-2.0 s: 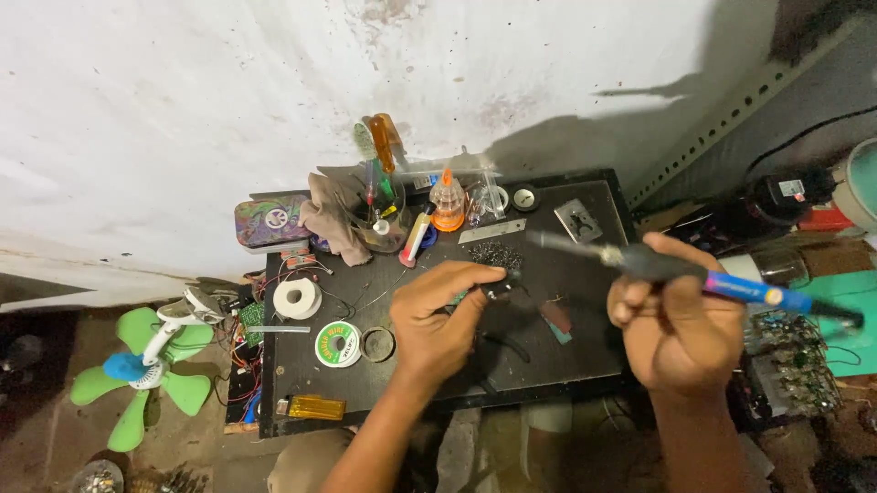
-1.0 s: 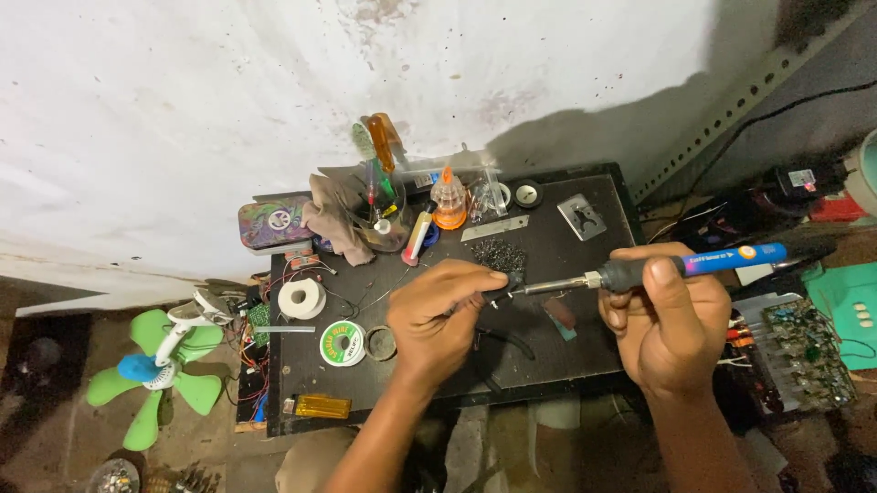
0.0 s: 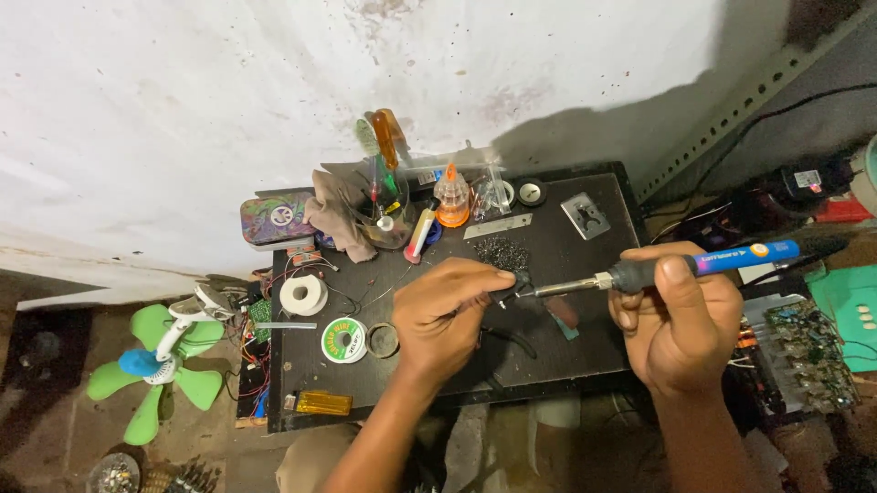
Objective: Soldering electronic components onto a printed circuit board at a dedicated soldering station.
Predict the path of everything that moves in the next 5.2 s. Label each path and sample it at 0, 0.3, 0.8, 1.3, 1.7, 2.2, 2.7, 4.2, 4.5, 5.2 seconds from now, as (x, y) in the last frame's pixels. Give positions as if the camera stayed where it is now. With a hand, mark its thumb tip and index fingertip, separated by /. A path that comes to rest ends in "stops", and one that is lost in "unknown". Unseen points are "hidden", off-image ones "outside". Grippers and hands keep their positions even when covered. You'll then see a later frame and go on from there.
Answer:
left hand: (476, 292)/(507, 283) (482, 287)/(509, 283) (480, 292)/(511, 286) (477, 294)/(512, 285) (479, 292)/(513, 284) (477, 295)/(514, 287) (502, 288)/(511, 277) (511, 290)/(503, 273) stops
right hand: (666, 263)/(630, 265) (664, 263)/(627, 263) (660, 261)/(622, 263) (666, 260)/(630, 263) (658, 262)/(623, 264) (664, 261)/(626, 262) (673, 258)/(635, 263) (647, 263)/(620, 256) (643, 261)/(617, 255) (650, 259)/(623, 253)

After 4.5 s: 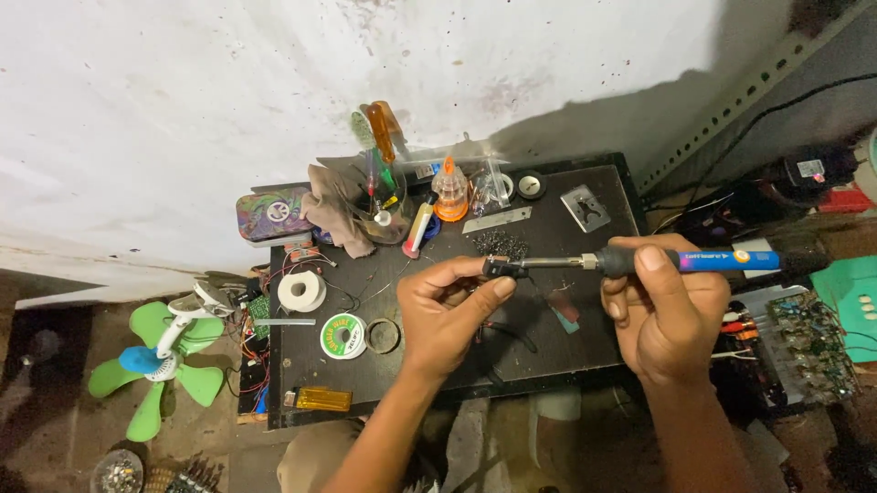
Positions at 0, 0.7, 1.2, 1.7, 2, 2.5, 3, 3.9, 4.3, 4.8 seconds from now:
blue and black soldering iron: (652, 262) (655, 259) (652, 261) (659, 263) (659, 264) (674, 257) (709, 243) (780, 226) (759, 229) (732, 225)
small black switch with wires: (502, 270) (504, 266) (504, 266) (506, 266) (503, 267) (496, 260) (503, 270) (451, 259) (415, 269) (377, 280)
left hand: (509, 285)/(500, 269) (509, 281)/(500, 269) (510, 281)/(501, 268) (512, 280)/(505, 269) (511, 282)/(502, 269) (502, 280)/(502, 258) (501, 284)/(511, 268) (461, 268)/(454, 255) (378, 276)/(358, 269) (476, 303)/(462, 285)
right hand: (644, 255)/(618, 248) (651, 252)/(623, 246) (644, 254)/(619, 246) (648, 256)/(624, 249) (649, 257)/(622, 249) (673, 246)/(641, 238) (708, 232)/(674, 223) (790, 212)/(758, 199) (759, 207)/(732, 196) (731, 201)/(704, 189)

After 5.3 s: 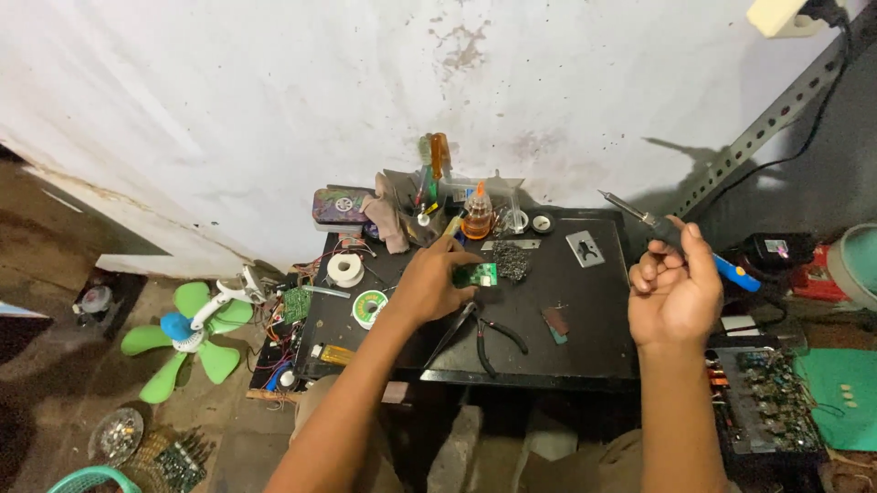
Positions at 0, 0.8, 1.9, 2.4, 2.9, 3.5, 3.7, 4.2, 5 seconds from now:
green circuit board: (474, 275) (505, 264) (494, 268) (502, 267) (498, 263) (485, 245) (486, 254) (500, 275) (497, 284)
left hand: (475, 293)/(480, 261) (497, 279)/(492, 302) (469, 274)/(519, 267) (511, 299)/(499, 256) (507, 276)/(491, 248) (486, 269)/(488, 233) (478, 276)/(501, 243) (492, 300)/(512, 265) (488, 306)/(513, 275)
right hand: (693, 231)/(671, 222) (700, 236)/(678, 223) stops

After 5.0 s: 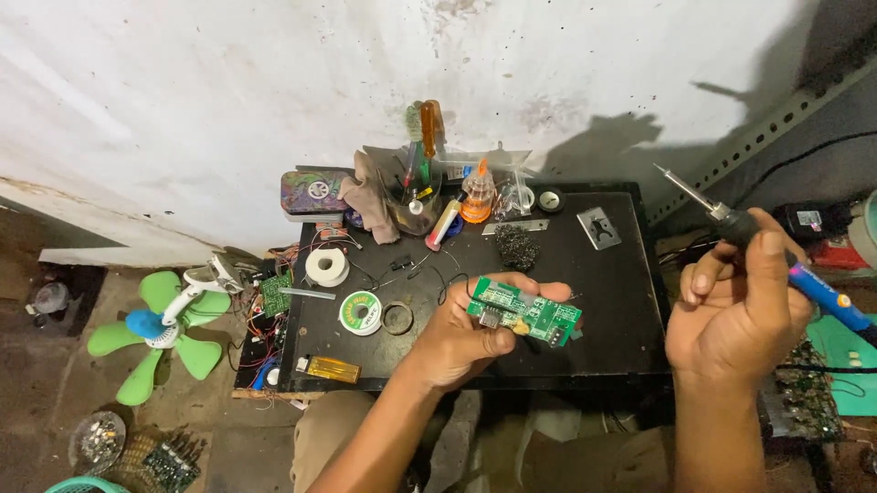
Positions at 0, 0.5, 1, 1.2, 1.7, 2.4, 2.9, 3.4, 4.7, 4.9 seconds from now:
blue and black soldering iron: (769, 252) (766, 252) (753, 257) (749, 255) (712, 261) (615, 293) (617, 289) (618, 286) (626, 285) (627, 286)
green circuit board: (523, 312) (523, 316) (519, 288) (515, 278) (511, 273) (510, 275) (513, 276) (515, 277) (521, 281) (522, 284)
left hand: (513, 342)/(538, 292) (514, 348)/(534, 296) (517, 318)/(522, 269) (519, 306)/(521, 262) (512, 299)/(516, 254) (517, 297)/(514, 257) (526, 283)/(515, 280) (527, 285)/(520, 281) (527, 305)/(501, 257) (538, 311)/(508, 262)
right hand: (766, 237)/(750, 221) (764, 238)/(749, 223) (747, 238)/(750, 213) (741, 238)/(746, 212) (683, 249)/(709, 214) (559, 288)/(586, 249) (566, 281)/(596, 246) (565, 280)/(596, 245) (565, 291)/(607, 241) (567, 291)/(608, 242)

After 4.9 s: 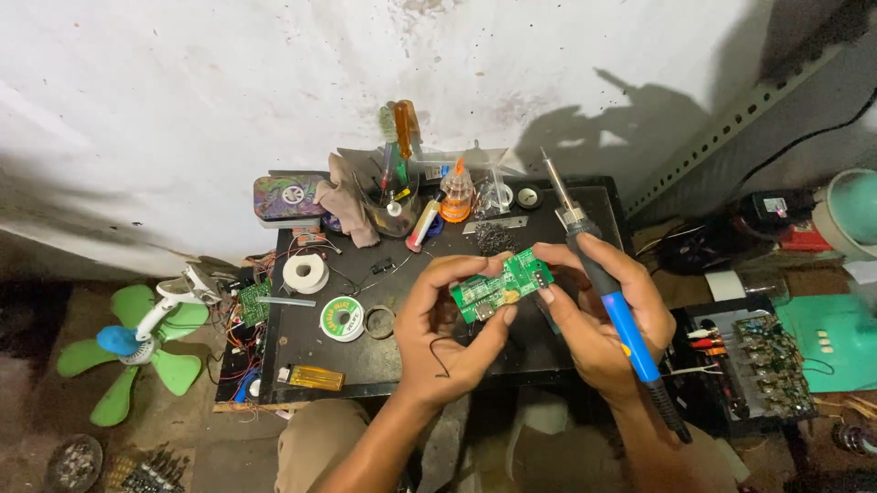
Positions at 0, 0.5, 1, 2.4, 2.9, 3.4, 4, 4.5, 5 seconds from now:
blue and black soldering iron: (604, 282) (601, 285) (611, 283) (649, 287) (656, 297) (532, 352) (534, 344) (559, 339) (594, 325)
green circuit board: (502, 285) (501, 295) (504, 283) (447, 319) (480, 316) (443, 305) (446, 303) (438, 304) (453, 302)
metal tweezers: hidden hidden hidden hidden hidden (459, 334) (473, 328) (494, 319) (504, 322)
black-handled cutting pliers: hidden hidden hidden (494, 333) (494, 333) (494, 333) (494, 333) (531, 318) (538, 313)
left hand: (518, 311)/(486, 264) (515, 319)/(485, 273) (514, 303)/(500, 267) (451, 337)/(439, 303) (480, 333)/(478, 296) (434, 323)/(439, 294) (448, 324)/(447, 302) (468, 338)/(457, 340) (459, 316)/(453, 300)
right hand: (546, 290)/(584, 239) (545, 291)/(578, 244) (547, 294)/(589, 243) (607, 281)/(626, 247) (614, 293)/(633, 258) (483, 369)/(522, 317) (495, 360)/(528, 311) (515, 353)/(558, 310) (579, 322)/(585, 292)

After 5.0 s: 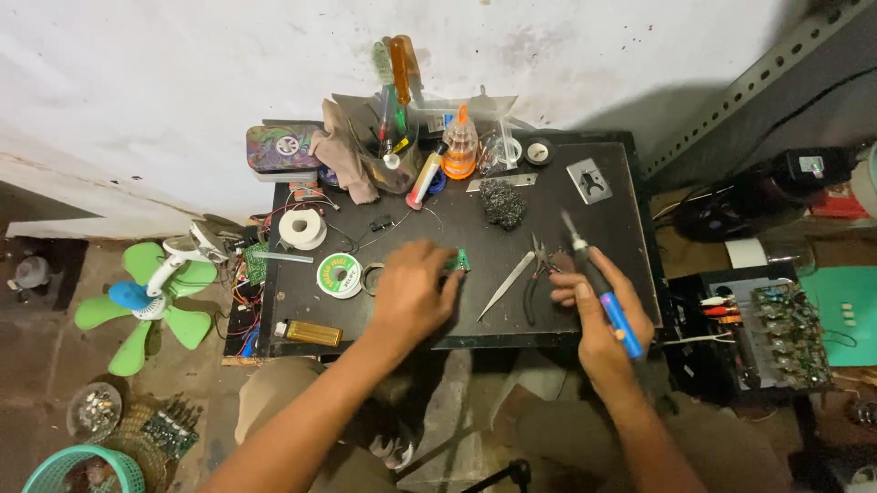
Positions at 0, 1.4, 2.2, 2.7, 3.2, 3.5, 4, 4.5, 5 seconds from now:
blue and black soldering iron: (600, 285) (624, 257) (632, 262) (632, 265) (632, 263) (630, 266) (627, 268) (607, 278) (549, 317)
green circuit board: (454, 262) (440, 234) (382, 291) (452, 289) (452, 260) (474, 267) (456, 275) (466, 255) (470, 254)
brownish tape ring: (373, 278) (373, 278) (379, 274) (440, 262) (464, 263) stops
left hand: (460, 275)/(454, 259) (442, 247)/(442, 239) (381, 313)/(362, 300) (442, 298)/(436, 288) (470, 273)/(454, 248) (474, 276)/(481, 236) (452, 296)/(459, 241) (461, 267)/(463, 246) (476, 265)/(471, 251)
right hand: (585, 281)/(593, 251) (613, 254)/(620, 228) (619, 259)/(622, 232) (620, 262)/(624, 235) (618, 263)/(625, 238) (616, 264)/(624, 238) (611, 267)/(618, 240) (585, 282)/(600, 254) (527, 310)/(542, 292)

